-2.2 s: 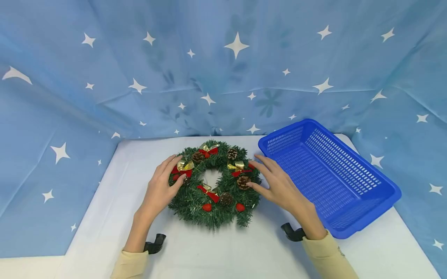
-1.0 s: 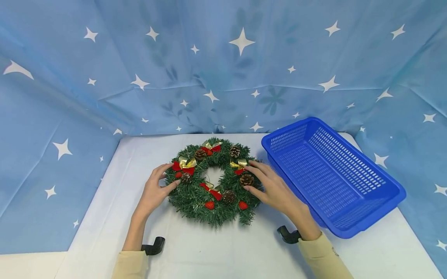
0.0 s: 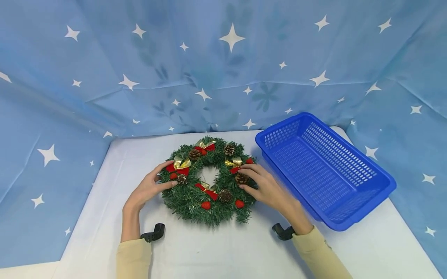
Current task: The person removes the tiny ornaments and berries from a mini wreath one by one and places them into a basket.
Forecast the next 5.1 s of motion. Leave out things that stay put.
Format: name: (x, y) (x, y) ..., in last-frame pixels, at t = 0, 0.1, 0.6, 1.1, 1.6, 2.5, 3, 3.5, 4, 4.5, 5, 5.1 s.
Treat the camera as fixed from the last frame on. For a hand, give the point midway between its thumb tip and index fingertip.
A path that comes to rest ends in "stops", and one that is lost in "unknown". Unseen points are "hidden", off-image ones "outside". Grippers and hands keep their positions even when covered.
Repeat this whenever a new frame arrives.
brown pine cone: (242, 178) (242, 178) (241, 178) (242, 178) (242, 179) (244, 177) (249, 175) (252, 173) (258, 169) (262, 166) (268, 161) (270, 161)
right hand: (242, 179) (242, 179) (242, 178) (241, 180) (243, 180) (245, 178) (249, 175) (253, 172) (258, 170) (262, 168) (268, 163) (269, 162)

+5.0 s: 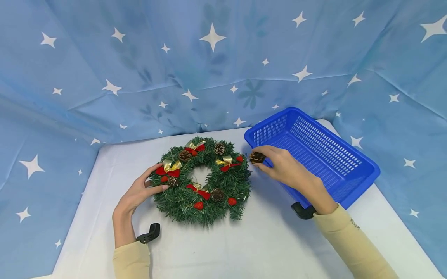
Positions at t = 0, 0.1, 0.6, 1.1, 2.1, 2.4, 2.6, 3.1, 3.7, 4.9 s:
brown pine cone: (257, 157) (259, 157) (265, 149) (269, 145) (273, 146) (275, 147) (274, 148) (274, 152) (274, 154) (273, 155)
right hand: (257, 159) (258, 158) (264, 151) (269, 147) (275, 146) (276, 148) (276, 150) (276, 152) stops

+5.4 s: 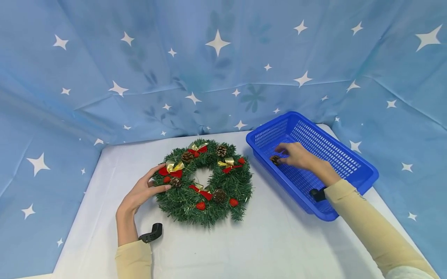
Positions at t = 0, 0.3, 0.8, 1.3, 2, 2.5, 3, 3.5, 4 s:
right hand: (281, 156) (280, 153) (275, 150) (268, 152) (249, 163) (238, 172) (230, 181) (225, 190) (221, 195)

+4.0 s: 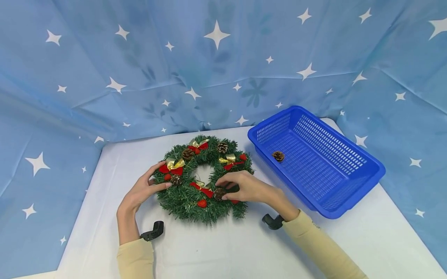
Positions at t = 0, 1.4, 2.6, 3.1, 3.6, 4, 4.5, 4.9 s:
brown pine cone: (219, 193) (220, 191) (231, 174) (238, 167) (245, 160) (253, 155) (263, 149) (267, 146)
right hand: (222, 193) (223, 192) (236, 173) (242, 167) (250, 160) (257, 153) (267, 146) (271, 143)

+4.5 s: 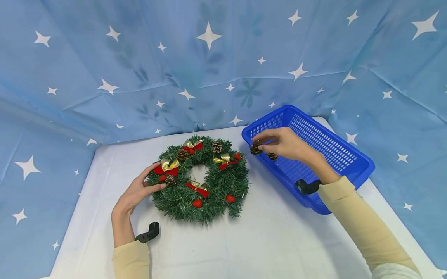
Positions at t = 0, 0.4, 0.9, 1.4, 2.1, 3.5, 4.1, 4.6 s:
brown pine cone: (256, 148) (260, 145) (264, 143) (265, 144) (264, 144) (262, 146) stops

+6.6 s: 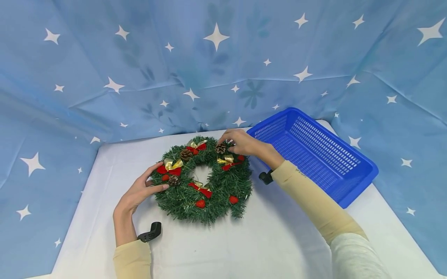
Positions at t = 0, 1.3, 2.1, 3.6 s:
brown pine cone: (221, 148) (224, 145) (226, 141) (251, 132)
right hand: (226, 147) (223, 149) (227, 141) (253, 130)

